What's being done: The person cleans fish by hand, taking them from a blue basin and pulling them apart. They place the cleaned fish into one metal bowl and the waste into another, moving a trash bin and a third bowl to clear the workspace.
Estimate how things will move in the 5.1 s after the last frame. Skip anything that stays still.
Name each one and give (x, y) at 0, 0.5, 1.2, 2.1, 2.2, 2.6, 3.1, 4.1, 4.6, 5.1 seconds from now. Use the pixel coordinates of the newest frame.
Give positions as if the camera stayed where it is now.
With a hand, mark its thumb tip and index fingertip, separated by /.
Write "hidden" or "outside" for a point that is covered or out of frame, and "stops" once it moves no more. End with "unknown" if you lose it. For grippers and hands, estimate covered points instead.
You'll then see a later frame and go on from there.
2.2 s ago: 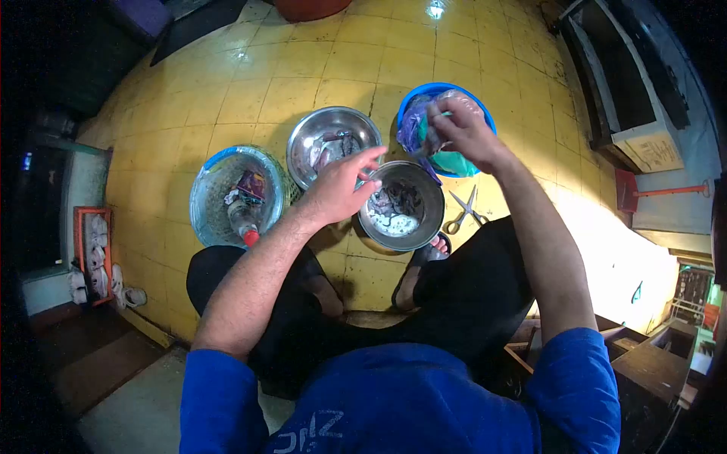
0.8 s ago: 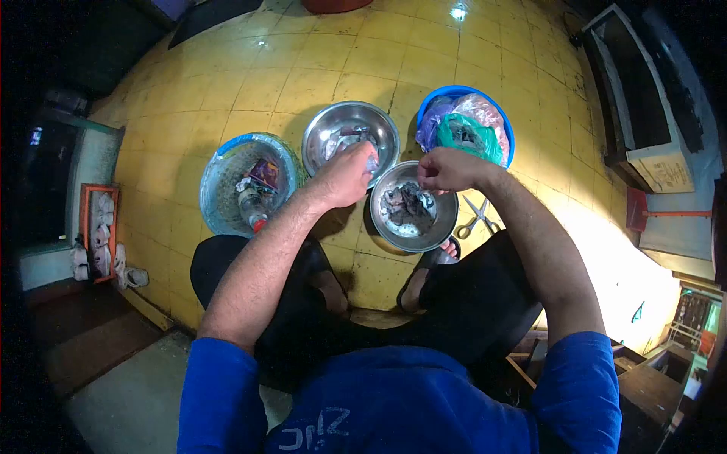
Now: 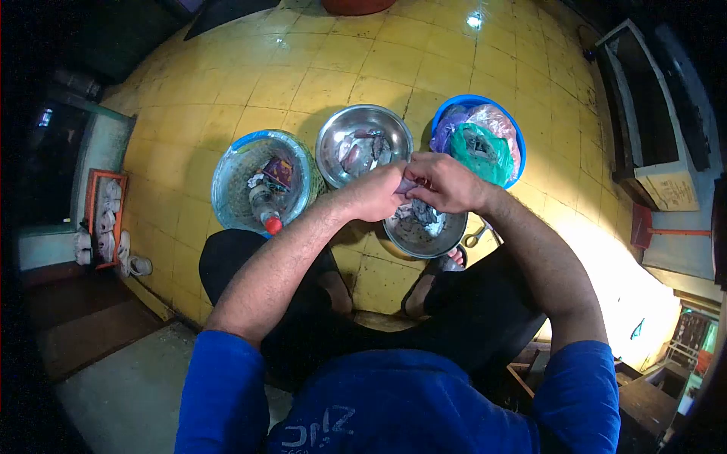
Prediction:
small grey squid: (406, 185) (400, 177) (364, 150) hidden hidden hidden hidden hidden hidden hidden
small grey squid: hidden hidden hidden hidden hidden hidden (484, 146) (435, 180) (415, 182) (411, 187)
left hand: (412, 196)/(414, 177) (397, 189)/(398, 169) (362, 157)/(360, 133) (289, 89)/(279, 73) (294, 90)/(285, 73) (303, 96)/(295, 76) (312, 97)/(305, 80) (429, 185)/(417, 158) (402, 169)/(397, 165) (415, 200)/(404, 182)
right hand: (415, 193)/(408, 177) (445, 182)/(445, 178) (453, 186)/(447, 184) (469, 130)/(475, 128) (477, 149)/(484, 146) (474, 161)/(478, 155) (479, 148)/(489, 146) (450, 181)/(447, 170) (415, 191)/(415, 176) (411, 190)/(411, 183)

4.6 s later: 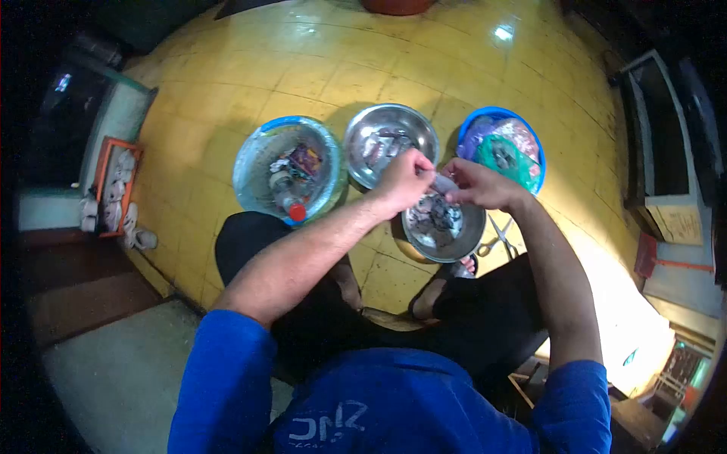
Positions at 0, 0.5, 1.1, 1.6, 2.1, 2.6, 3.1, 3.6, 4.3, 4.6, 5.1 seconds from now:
small grey squid: (445, 185) (440, 190) (420, 181) (432, 174) (437, 182) (367, 124) hidden hidden hidden hidden hidden
small grey squid: hidden hidden hidden hidden hidden hidden hidden hidden (522, 143) (519, 143) (443, 191)
left hand: (433, 171)/(429, 167) (443, 202)/(433, 184) (416, 186)/(415, 171) (425, 184)/(423, 166) (422, 188)/(420, 170) (365, 136)/(361, 115) (341, 76)/(328, 54) (347, 81)/(337, 60) (369, 95)/(365, 75) (412, 132)/(410, 114) (437, 188)/(438, 178)
right hand: (445, 194)/(446, 180) (440, 192)/(440, 186) (458, 202)/(465, 201) (435, 184)/(440, 175) (450, 199)/(458, 190) (473, 181)/(472, 180) (367, 159)/(367, 152) (504, 145)/(507, 145) (519, 138)/(520, 142) (517, 137)/(513, 133) (444, 196)/(443, 180)

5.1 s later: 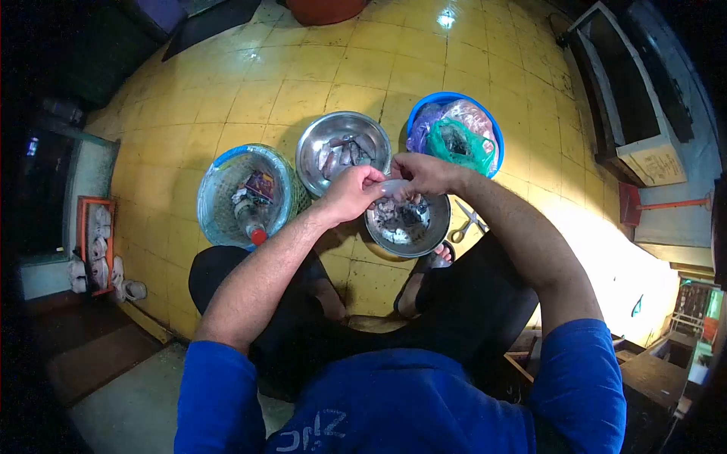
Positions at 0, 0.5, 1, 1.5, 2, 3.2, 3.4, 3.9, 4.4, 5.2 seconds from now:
small grey squid: (393, 187) (389, 196) (379, 191) (375, 180) (379, 193) hidden hidden hidden hidden hidden
left hand: (385, 186)/(385, 176) (394, 203)/(381, 192) (378, 198)/(374, 186) (381, 193)/(379, 180) (376, 203)/(382, 189) (252, 94)/(245, 82) (262, 92)/(256, 79) (278, 130)/(277, 125) (285, 141)/(283, 132) (301, 142)/(300, 133)
right hand: (394, 192)/(392, 177) (394, 200)/(390, 192) (417, 193)/(415, 192) (390, 181)/(385, 172) (395, 201)/(392, 188) (296, 175)/(277, 165) (310, 148)/(297, 143) (457, 145)/(465, 145) (443, 143)/(451, 143) (467, 129)/(470, 115)

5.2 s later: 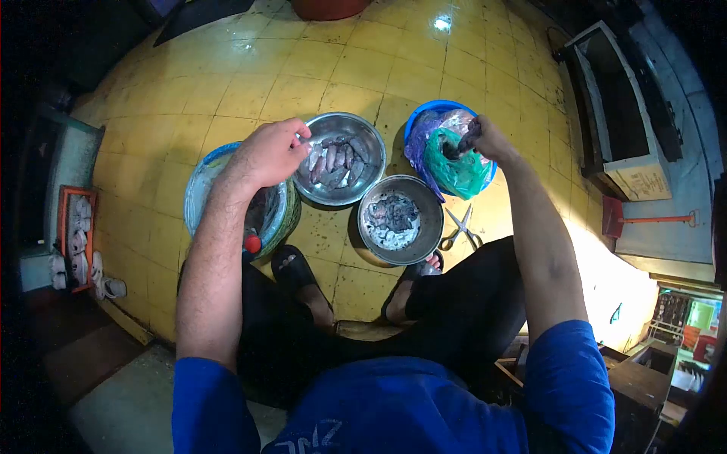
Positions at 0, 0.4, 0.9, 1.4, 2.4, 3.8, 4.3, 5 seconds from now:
small grey squid: (467, 140) (428, 193) (392, 188) (384, 202) (378, 193) hidden hidden hidden
left hand: (305, 145)/(303, 135) (398, 178)/(394, 157) (393, 184)/(389, 179) (387, 213)/(385, 194) (377, 206)/(375, 188) (363, 226)/(368, 220) (350, 164)/(338, 135) (353, 165)/(344, 139)
right hand: (467, 141)/(471, 127) (434, 176)/(430, 151) (400, 193)/(402, 165) (398, 207)/(399, 206) (414, 199)/(412, 193) (286, 164)/(295, 155) (481, 120)/(476, 125) (448, 170)/(447, 161)

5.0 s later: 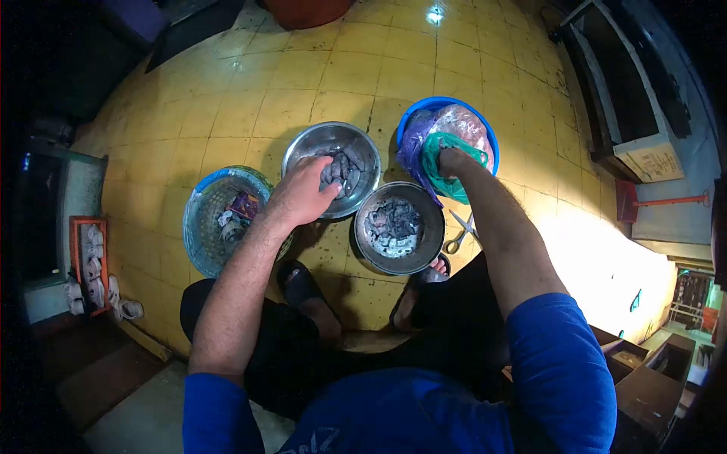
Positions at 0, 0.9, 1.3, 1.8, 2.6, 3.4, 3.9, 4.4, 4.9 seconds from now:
small grey squid: hidden (454, 147) (467, 144) (374, 202) (366, 196) (353, 199) (365, 190) (364, 195) hidden
left hand: (336, 182)/(325, 156) (338, 182)/(330, 157) (355, 189)/(352, 168) (386, 214)/(380, 201) (373, 205)/(366, 184) (348, 208)/(350, 191) (356, 201)/(352, 185) (349, 198)/(350, 187) (314, 188)/(311, 162)
right hand: (446, 171)/(444, 161) (461, 141)/(457, 136) (465, 131)/(465, 127) (380, 200)/(381, 187) (379, 210)/(382, 206) (406, 224)/(414, 223) (368, 199)/(375, 185) (368, 206)/(381, 201) (384, 158)/(385, 155)

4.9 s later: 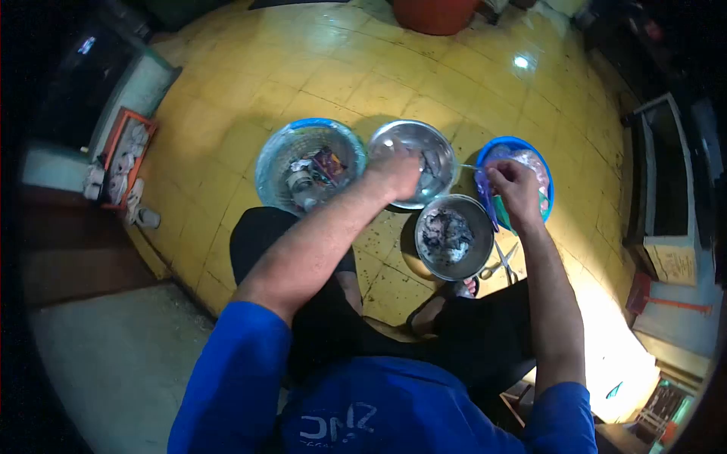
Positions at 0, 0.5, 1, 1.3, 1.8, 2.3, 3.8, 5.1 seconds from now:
small grey squid: hidden hidden hidden hidden hidden hidden (455, 214) (448, 182)
left hand: (407, 171)/(411, 148) (415, 217)/(421, 199) (416, 218)/(418, 200) (412, 217)/(415, 201) (414, 218)/(415, 203) (413, 217)/(414, 202) (451, 221)/(450, 205) (440, 191)/(441, 168)
right hand: (485, 168)/(484, 166) (416, 144)/(409, 132) (509, 192)/(512, 192) (515, 186)/(518, 185) (524, 179)/(525, 177) (512, 189)/(513, 185) (490, 220)/(493, 213) (506, 210)/(510, 207)

